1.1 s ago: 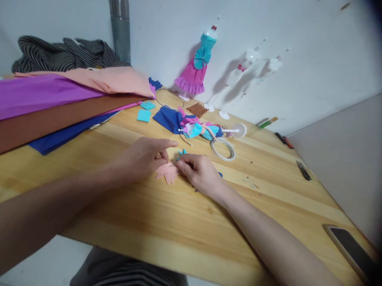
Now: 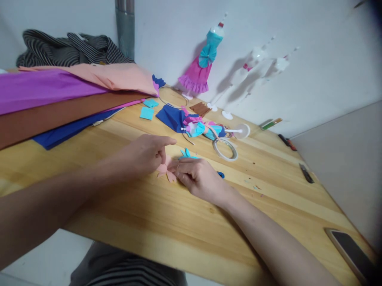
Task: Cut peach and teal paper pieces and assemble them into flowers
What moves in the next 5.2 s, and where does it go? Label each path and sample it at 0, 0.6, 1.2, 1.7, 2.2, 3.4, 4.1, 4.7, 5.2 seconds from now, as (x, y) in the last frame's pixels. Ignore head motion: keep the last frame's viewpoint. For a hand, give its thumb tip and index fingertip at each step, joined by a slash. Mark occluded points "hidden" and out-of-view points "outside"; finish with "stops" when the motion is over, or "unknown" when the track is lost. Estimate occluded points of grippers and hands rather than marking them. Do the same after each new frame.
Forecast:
layered peach paper flower: (168, 170) (178, 156) (173, 160) (172, 173) stops
single peach paper flower cutout: (154, 162) (154, 162) (154, 162) (154, 162) (154, 162) (154, 162) (154, 162) (154, 162) (159, 143)
left hand: (155, 157)/(176, 145) (165, 159)/(182, 150) (162, 144)/(166, 130) (164, 163)/(177, 145) (162, 154)/(169, 141) (164, 160)/(177, 146) (163, 132)/(167, 127) (154, 124)/(157, 117) (153, 120)/(155, 113)
right hand: (179, 173)/(171, 182) (188, 156)/(179, 159) (183, 162)/(175, 165) (180, 169)/(172, 173) (179, 172)/(169, 177) (188, 161)/(180, 164) (197, 150)/(189, 150) (156, 147)/(152, 148) (168, 141)/(172, 144)

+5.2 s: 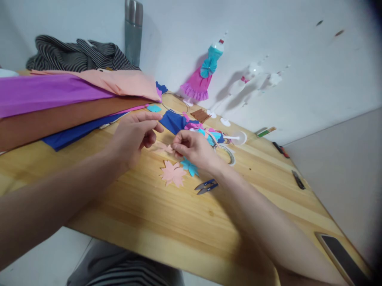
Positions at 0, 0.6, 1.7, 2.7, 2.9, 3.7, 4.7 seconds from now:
single peach paper flower cutout: (164, 148) (177, 165) (175, 173) (175, 174) (177, 174) hidden hidden
left hand: (160, 126)/(162, 120) (165, 133)/(167, 127) (167, 162)/(172, 146) (170, 158)/(179, 148) (171, 163)/(181, 153) (170, 171)/(180, 155) (174, 160)/(173, 151)
right hand: (172, 146)/(175, 148) (187, 166)/(183, 170) (180, 163)/(181, 168) (183, 170)/(186, 175) (184, 166)/(185, 171) (185, 164)/(185, 169) (187, 174)/(187, 177)

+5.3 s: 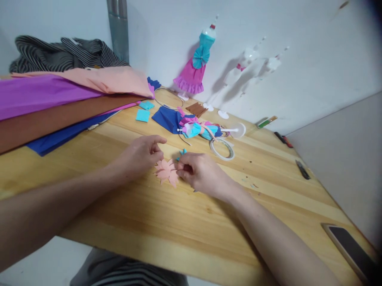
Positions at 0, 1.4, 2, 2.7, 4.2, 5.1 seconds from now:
left hand: (160, 153)/(164, 142) (161, 163)/(176, 150) (159, 163)/(177, 154) (161, 162)/(175, 155) (162, 167)/(172, 163) (159, 163)/(168, 169)
right hand: (185, 172)/(184, 175) (190, 167)/(183, 171) (182, 176)/(175, 185) (185, 159)/(180, 159) (181, 165)/(185, 170) (177, 170)/(173, 176)

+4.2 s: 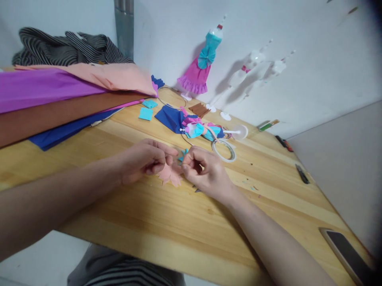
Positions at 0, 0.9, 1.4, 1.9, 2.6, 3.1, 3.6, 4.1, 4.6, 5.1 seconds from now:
layered peach paper flower: (170, 174) (168, 174) (169, 176) (166, 174) (182, 158) (181, 160) (178, 161) (176, 159) stops
left hand: (166, 166)/(176, 163) (162, 161)/(170, 168) (160, 164)/(170, 169) unknown
right hand: (185, 164)/(188, 170) (180, 170)/(175, 176) (178, 170)/(173, 174) (177, 179)/(172, 182) (186, 159)/(183, 162) (187, 165)/(184, 165) (183, 166)/(181, 169) (188, 155)/(182, 150) (178, 162)/(185, 166) (178, 161)/(183, 167)

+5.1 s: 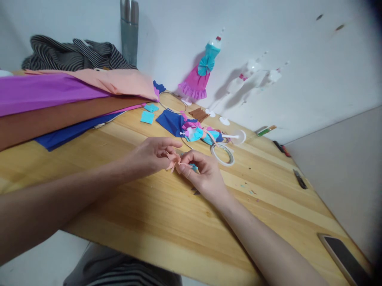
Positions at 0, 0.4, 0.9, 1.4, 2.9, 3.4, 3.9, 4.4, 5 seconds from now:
layered peach paper flower: (175, 161) (179, 161) (177, 165) (176, 168) (170, 175) (167, 173) (166, 172) (174, 161) (167, 162)
left hand: (177, 164)/(184, 148) (175, 165)/(186, 145) (174, 160)/(180, 143) (178, 162)/(181, 149) (170, 131)/(172, 141) (165, 128)/(168, 136) (165, 158)/(175, 152) (172, 147)/(172, 141) (163, 158)/(167, 142)
right hand: (178, 164)/(183, 169) (178, 166)/(181, 161) (180, 165)/(183, 170) (184, 166)/(176, 168) (176, 166)/(176, 150) (183, 166)/(174, 159) (178, 175)/(165, 174) (186, 165)/(174, 167) (190, 163)/(184, 162)

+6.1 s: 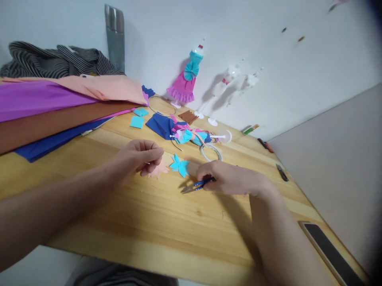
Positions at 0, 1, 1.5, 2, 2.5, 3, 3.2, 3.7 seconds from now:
blue-handled thread snips: (198, 185) (188, 169) (186, 163) (196, 157) (206, 157) hidden hidden hidden
teal paper flower cutout: (178, 165) (178, 165) (178, 165) (178, 165) (179, 164) (181, 162) (182, 160) (188, 141)
left hand: (167, 152)/(156, 164) (174, 176)/(172, 181) (173, 174)/(165, 172) (167, 157)/(164, 155) (165, 155)/(163, 152) (164, 158)/(163, 154) (162, 156)/(162, 151) (161, 154)/(160, 148)
right hand: (208, 187)/(204, 190) (193, 175)/(193, 177) (190, 172)/(191, 173) (200, 161)/(200, 162) (183, 174)/(183, 169) (187, 162)/(192, 169) (189, 157)/(193, 165) (194, 145)/(192, 151)

